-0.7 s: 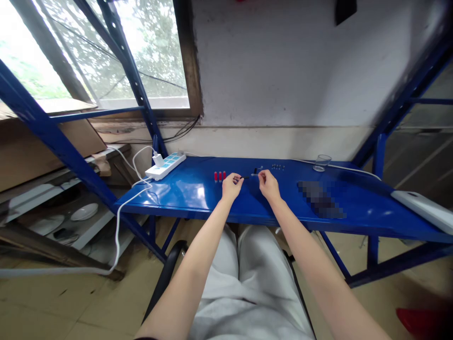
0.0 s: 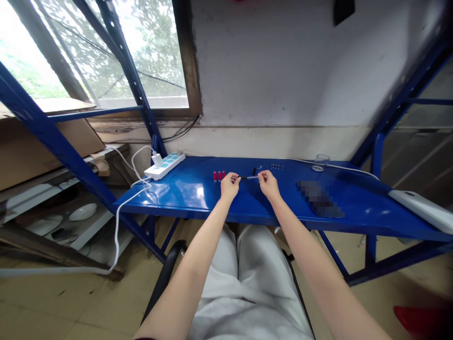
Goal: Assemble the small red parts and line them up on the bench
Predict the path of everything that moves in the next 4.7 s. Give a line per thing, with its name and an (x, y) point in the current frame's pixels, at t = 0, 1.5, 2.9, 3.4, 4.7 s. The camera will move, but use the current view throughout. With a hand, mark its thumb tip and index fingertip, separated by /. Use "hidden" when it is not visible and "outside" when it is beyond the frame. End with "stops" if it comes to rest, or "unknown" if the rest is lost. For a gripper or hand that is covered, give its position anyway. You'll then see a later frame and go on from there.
small black tube: (237, 178) (247, 175) (248, 176) (247, 175) (231, 175)
left hand: (239, 178)/(239, 177) (241, 181)/(245, 172) (242, 184)/(245, 171) (242, 180)/(243, 170) (229, 171)/(232, 172)
right hand: (259, 174)/(259, 177) (252, 181)/(250, 179) (252, 181)/(249, 175) stops

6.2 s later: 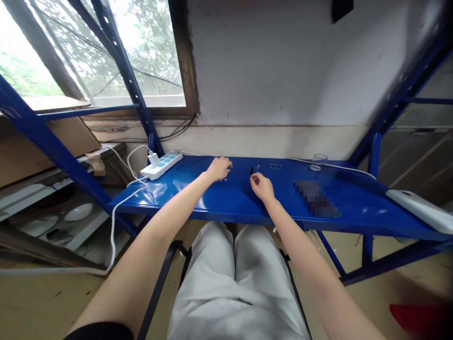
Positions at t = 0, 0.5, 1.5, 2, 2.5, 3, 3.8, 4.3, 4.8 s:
small black tube: (252, 171) (252, 171) (248, 177) (240, 181) (243, 176) (241, 175) (247, 176) stops
left hand: (229, 171)/(232, 170) (244, 181)/(248, 179) (242, 181)/(246, 172) (238, 181)/(240, 178) (235, 176)/(235, 175) (235, 176)/(235, 174) (242, 183)/(245, 169) stops
right hand: (253, 179)/(250, 178) (257, 177)/(261, 175) (246, 177)/(247, 179) (242, 182)/(244, 184) (246, 180)/(245, 180) (247, 180)/(245, 180) (247, 180)/(246, 177) stops

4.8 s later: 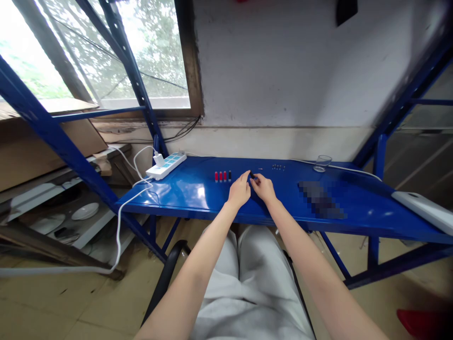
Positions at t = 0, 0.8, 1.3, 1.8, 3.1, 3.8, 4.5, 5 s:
small black tube: (253, 176) (253, 176) (248, 174) (236, 175) (236, 176) (236, 176) (236, 175) (243, 174)
left hand: (247, 184)/(251, 170) (246, 186)/(252, 172) (230, 177)/(232, 170) (226, 178)/(227, 173) (245, 186)/(249, 188) (225, 175)/(230, 177) (224, 174)/(228, 176) (238, 174)/(230, 167)
right hand: (252, 180)/(251, 177) (250, 180)/(251, 178) (244, 177)/(245, 178) (234, 181)/(236, 180) (252, 182)/(254, 188) (249, 181)/(247, 181) (234, 181)/(237, 179) (241, 177)/(242, 178)

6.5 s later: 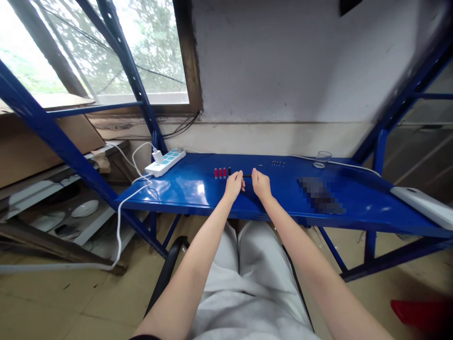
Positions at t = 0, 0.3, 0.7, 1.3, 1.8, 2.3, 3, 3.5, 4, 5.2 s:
small black tube: (247, 177) (247, 176) (251, 175) (245, 172) (244, 173) (246, 178) (257, 167) stops
left hand: (243, 171)/(243, 182) (242, 170)/(242, 182) (247, 172)/(248, 173) (240, 169)/(241, 174) (235, 168)/(235, 171) (245, 172)/(243, 175) (239, 173)/(243, 176) (240, 174)/(244, 177) (240, 175)/(243, 177) (234, 166)/(233, 165)
right hand: (254, 170)/(251, 181) (254, 171)/(251, 181) (259, 169)/(254, 178) (252, 171)/(252, 177) (249, 174)/(247, 174) (244, 180)/(245, 181) (256, 171)/(257, 171) (256, 171)/(258, 171) (258, 171)/(260, 171) (260, 172)/(257, 169)

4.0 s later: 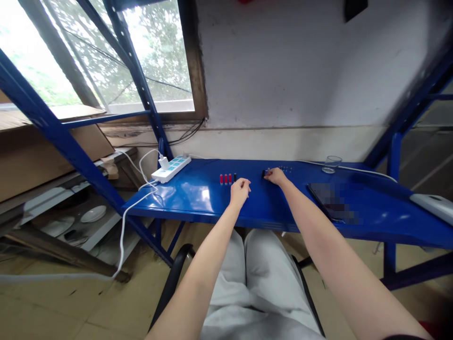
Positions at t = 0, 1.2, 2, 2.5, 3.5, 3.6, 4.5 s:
small black tube: (235, 178) (235, 178) (237, 178) (255, 171) (254, 181) stops
left hand: (248, 181)/(251, 184) (240, 173)/(240, 172) (238, 174)/(236, 175) (250, 169)/(252, 167) (250, 180)/(252, 177) (250, 180)/(252, 177) (250, 178)/(251, 182)
right hand: (265, 178)/(267, 177) (268, 178)/(265, 176) (266, 179)/(263, 178) (265, 178)/(263, 179) (261, 178)/(261, 186) stops

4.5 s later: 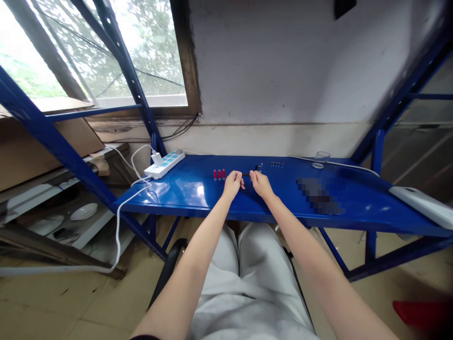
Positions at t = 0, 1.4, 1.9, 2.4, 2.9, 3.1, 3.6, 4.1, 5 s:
small black tube: (246, 176) (241, 175) (240, 176) (239, 176) (240, 175) (237, 172) (245, 177) (249, 178) (258, 169)
left hand: (241, 173)/(242, 177) (236, 170)/(237, 179) (235, 170)/(234, 178) (233, 170)/(233, 179) (237, 171)/(237, 180) (234, 171)/(235, 178) (242, 174)/(243, 177) unknown
right hand: (251, 172)/(252, 181) (248, 174)/(247, 180) (247, 176)/(244, 177) (248, 177)/(245, 176) (249, 178)/(246, 175) (252, 177)/(249, 176) (246, 180)/(244, 179) (248, 181)/(249, 181) (258, 174)/(259, 175)

